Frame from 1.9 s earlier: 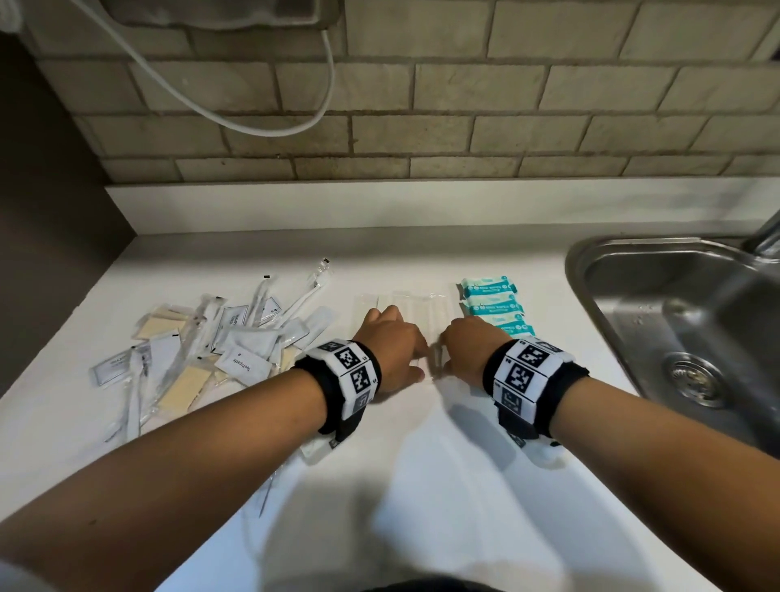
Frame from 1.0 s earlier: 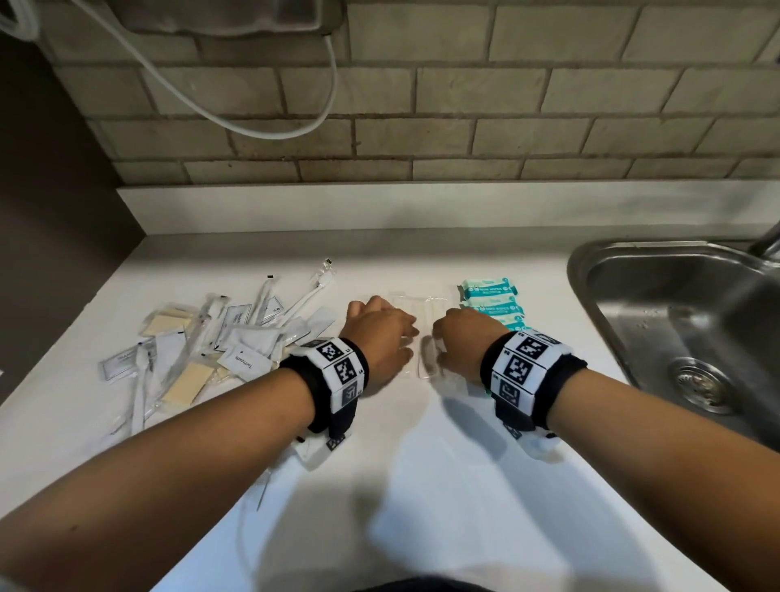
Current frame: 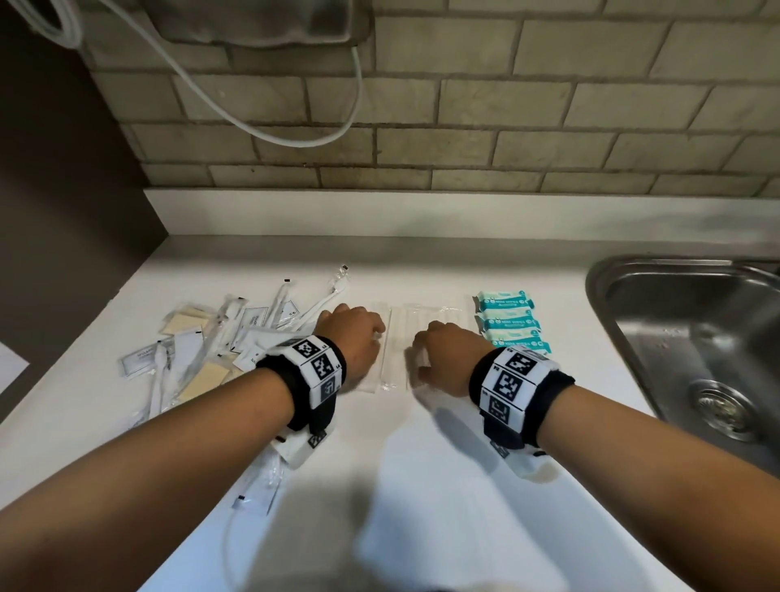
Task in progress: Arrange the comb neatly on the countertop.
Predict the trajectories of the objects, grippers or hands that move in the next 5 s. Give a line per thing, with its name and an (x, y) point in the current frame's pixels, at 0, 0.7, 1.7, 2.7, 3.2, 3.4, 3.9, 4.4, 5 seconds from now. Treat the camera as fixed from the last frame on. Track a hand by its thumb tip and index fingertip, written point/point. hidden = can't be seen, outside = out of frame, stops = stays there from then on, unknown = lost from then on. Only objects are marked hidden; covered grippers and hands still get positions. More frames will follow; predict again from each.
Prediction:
white comb in clear wrapper: (383, 344) (361, 337) (363, 339) (368, 316) stops
white comb in clear wrapper: (397, 344) (377, 315) (372, 323) (390, 330) hidden hidden hidden hidden hidden
white comb in clear wrapper: (414, 332) (408, 315) (408, 315) (411, 331) hidden hidden hidden hidden hidden
white comb in clear wrapper: (433, 316) (433, 316) (433, 316) (433, 316) (433, 335) (434, 335) (435, 336) (434, 330) (434, 330)
white comb in clear wrapper: (452, 316) (452, 316) (452, 316) (452, 316) (451, 323) (452, 322) (452, 322) (454, 333) (454, 333)
left hand: (379, 336)/(388, 326) (370, 351)/(359, 335) (371, 374)/(359, 356) (404, 368)/(401, 339) (454, 380)/(443, 352) (457, 380)/(444, 347) (448, 374)/(441, 339) (428, 380)/(415, 342) (415, 369)/(408, 331)
right hand: (416, 361)/(420, 353) (389, 378)/(394, 370) (380, 363)/(383, 357) (422, 363)/(421, 347) (447, 373)/(449, 365) (448, 373)/(448, 370) (444, 369)/(440, 365) (422, 375)/(426, 369) (423, 365)/(424, 353)

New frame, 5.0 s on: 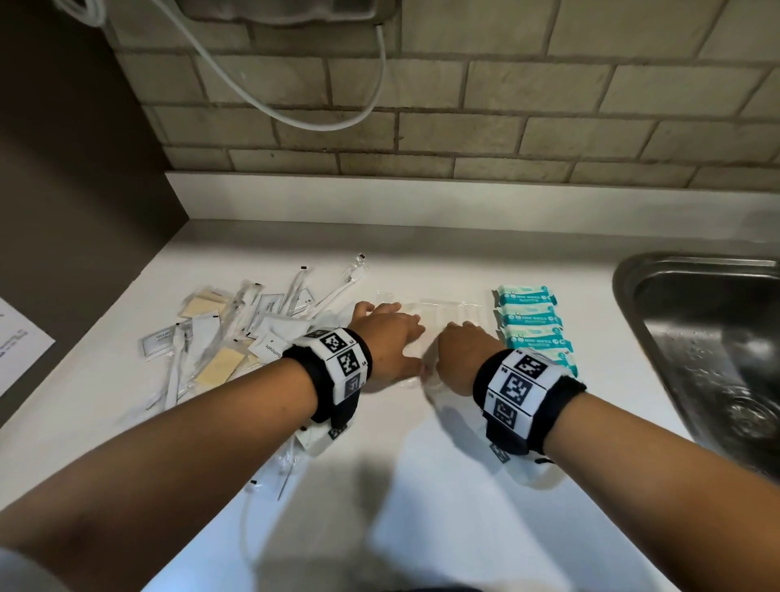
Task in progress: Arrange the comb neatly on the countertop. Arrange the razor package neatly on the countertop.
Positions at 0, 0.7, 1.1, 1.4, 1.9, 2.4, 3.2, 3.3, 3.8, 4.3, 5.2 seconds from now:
white shampoo sachets: (285, 328) (285, 328) (285, 328) (285, 328) (283, 310) (292, 331) (247, 303) (251, 311) (254, 323) (246, 295) (190, 259)
toothbrush in clear wrapper: (267, 465) (267, 465) (267, 465) (267, 465) (267, 465) (266, 456) (291, 405) stops
white comb in clear wrapper: (385, 305) (386, 336) (386, 338) (384, 330) (384, 330) (384, 330) hidden hidden hidden hidden hidden
left hand: (431, 363)/(424, 324) (393, 362)/(387, 335) (393, 366)/(389, 335) (392, 360)/(388, 329) (283, 324)/(287, 302) (273, 357)/(275, 316) (221, 296)/(234, 296) (220, 304)/(235, 300) (219, 343)/(219, 312) (197, 320)/(208, 298) (170, 249)/(175, 235)
right hand: (439, 358)/(440, 346) (408, 364)/(408, 349) (404, 365)/(408, 353) (403, 359)/(407, 352) (283, 403)/(263, 382) (293, 449)/(271, 438) (246, 298)/(247, 292) (256, 315)/(250, 307) (267, 338)/(251, 314) (259, 283)/(252, 249) (174, 266)/(176, 271)

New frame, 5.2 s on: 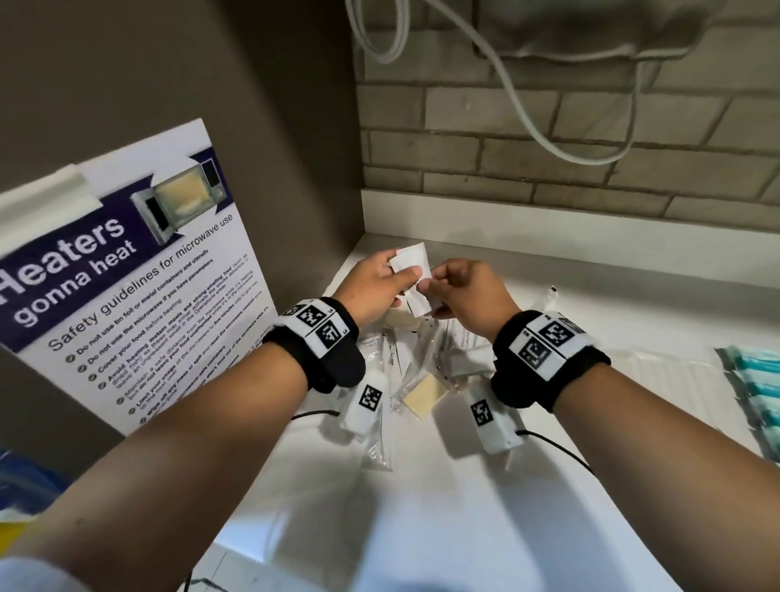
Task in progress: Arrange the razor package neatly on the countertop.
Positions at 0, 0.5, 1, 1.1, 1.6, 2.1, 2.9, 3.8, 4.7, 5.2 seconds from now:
white shampoo sachets: (414, 276) (376, 279) (352, 296) (354, 299) (357, 315) (348, 309) (363, 297) (346, 297) (411, 317) (485, 322)
toothbrush in clear wrapper: (379, 415) (379, 415) (379, 415) (379, 415) (379, 415) (379, 415) (379, 415) (366, 373) hidden hidden
left hand: (421, 267)/(413, 253) (366, 285)/(377, 276) (343, 299)/(346, 287) (343, 302)/(348, 290) (344, 312)/(358, 302) (340, 303)/(353, 293) (363, 292)/(361, 285) (328, 293)/(343, 273) (383, 318)/(412, 301) (480, 325)/(485, 311)
right hand: (421, 283)/(430, 289) (394, 311)/(404, 302) (407, 355)/(397, 326) (409, 355)/(400, 325) (405, 319)/(398, 303) (384, 313)/(395, 317) (414, 329)/(388, 340) (384, 354)/(374, 346) (427, 332)/(432, 315) (489, 336)/(493, 313)

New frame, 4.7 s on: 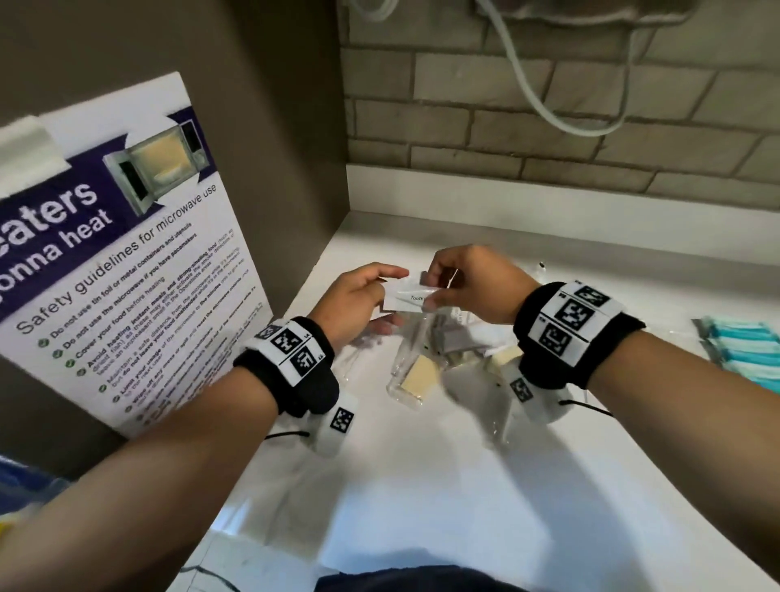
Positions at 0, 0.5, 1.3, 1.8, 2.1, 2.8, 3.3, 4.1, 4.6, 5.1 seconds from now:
white shampoo sachets: (407, 294) (481, 297) (535, 282) (554, 264) (536, 278) (529, 279) (569, 283) (558, 280) (539, 259) (525, 270)
single white shampoo sachet: hidden hidden (628, 332) (628, 332) (628, 332) (628, 332) (651, 325) (659, 304) (593, 292) (628, 274)
white bordered conditioner sachet: hidden hidden (473, 333) (454, 322) (452, 338) (424, 330) (404, 323) stops
toothbrush in clear wrapper: (503, 413) (503, 413) (503, 413) (503, 413) (503, 413) (452, 372) hidden hidden hidden hidden
left hand: (377, 295)/(407, 277) (477, 300)/(481, 286) (488, 354)/(483, 321) (468, 303)/(469, 297) (474, 320)/(470, 301) (470, 365)/(480, 319) (551, 342)/(536, 329) (511, 288)/(529, 286) (484, 281)/(491, 272) (520, 306)/(524, 270)
right hand: (424, 309)/(429, 291) (486, 311)/(488, 288) (550, 290)/(545, 274) (567, 276)/(559, 261) (549, 290)/(544, 274) (541, 290)/(538, 272) (579, 297)/(577, 285) (570, 290)/(567, 277) (547, 270)/(551, 263) (538, 278)/(541, 264)

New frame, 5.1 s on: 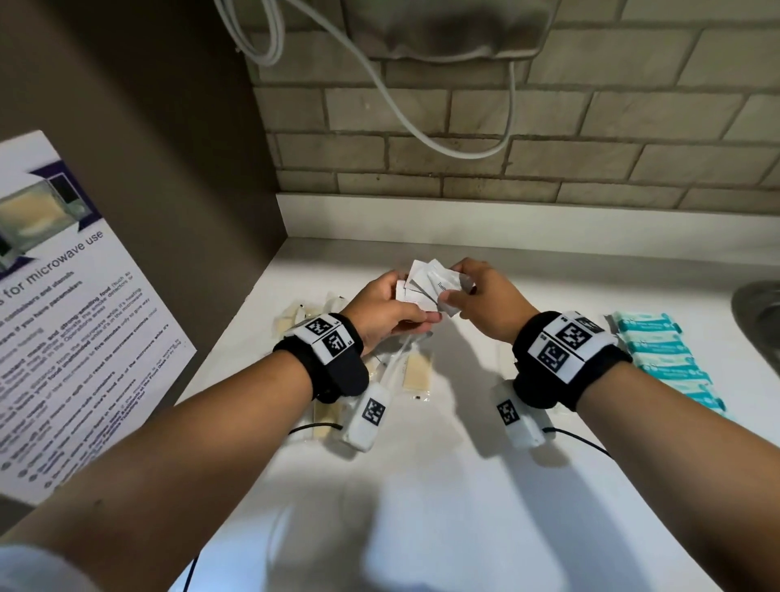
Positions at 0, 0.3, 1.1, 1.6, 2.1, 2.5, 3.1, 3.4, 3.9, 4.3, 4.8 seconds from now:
white shampoo sachets: (429, 286) (431, 326) (432, 429) (432, 430) (431, 427) (428, 422) (431, 430) (430, 432) (449, 382) (462, 321) (453, 302)
left hand: (427, 320)/(429, 285) (434, 343)/(434, 332) (427, 436)/(425, 416) (410, 428)/(420, 416) (400, 432)/(410, 406) (394, 435)/(413, 386) (406, 422)/(410, 404) (406, 427)/(410, 410) (429, 374)/(433, 356) (446, 315)/(446, 300) (438, 299)/(438, 289)
right hand: (442, 292)/(443, 278) (442, 340)/(440, 322) (433, 435)/(445, 419) (446, 441)/(437, 424) (443, 440)/(441, 431) (445, 430)/(437, 418) (446, 443)/(447, 420) (446, 443)/(448, 425) (464, 394)/(472, 379) (481, 331)/(482, 319) (468, 310)/(476, 307)

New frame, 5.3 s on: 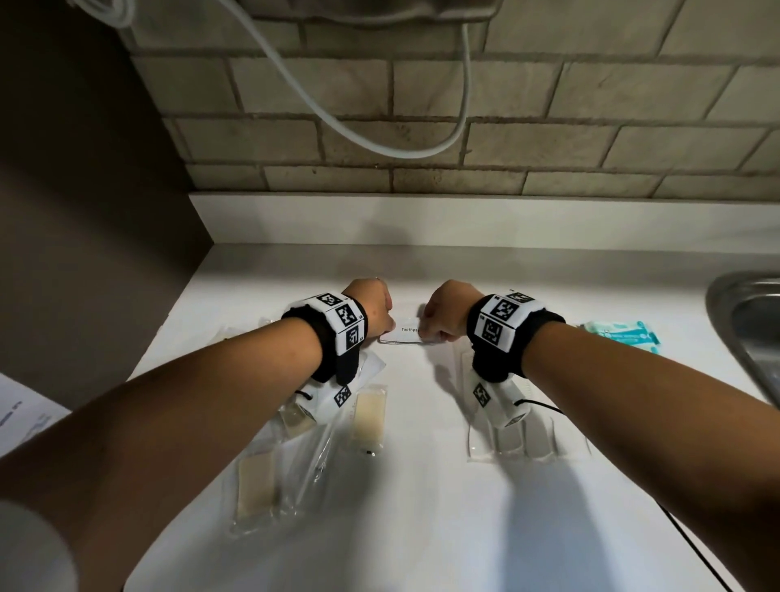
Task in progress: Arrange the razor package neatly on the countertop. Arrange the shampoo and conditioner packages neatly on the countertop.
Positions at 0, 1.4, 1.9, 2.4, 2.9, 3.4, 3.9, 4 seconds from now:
white bordered conditioner sachet: hidden (259, 374) (251, 354) (212, 367) (197, 358) (198, 349) (170, 348) (167, 347)
white bordered conditioner sachet: (369, 367) hidden hidden (317, 328) (269, 345) (249, 330) (202, 337) (199, 337)
toothbrush in clear wrapper: (319, 455) (319, 455) (288, 459) (287, 508) stops
left hand: (393, 320)/(389, 307) (259, 404)/(252, 375) (252, 343)/(250, 344) (212, 352)/(199, 339) (190, 338)/(198, 332) (210, 323)/(200, 307) (177, 329)/(170, 315) (175, 328)/(169, 314)
right hand: (432, 338)/(433, 341) (354, 386)/(345, 349) (344, 396)/(337, 343) (326, 319)/(317, 320) (300, 336)/(286, 349) (238, 377)/(246, 348) (294, 357)/(273, 348) (281, 343)/(270, 350)

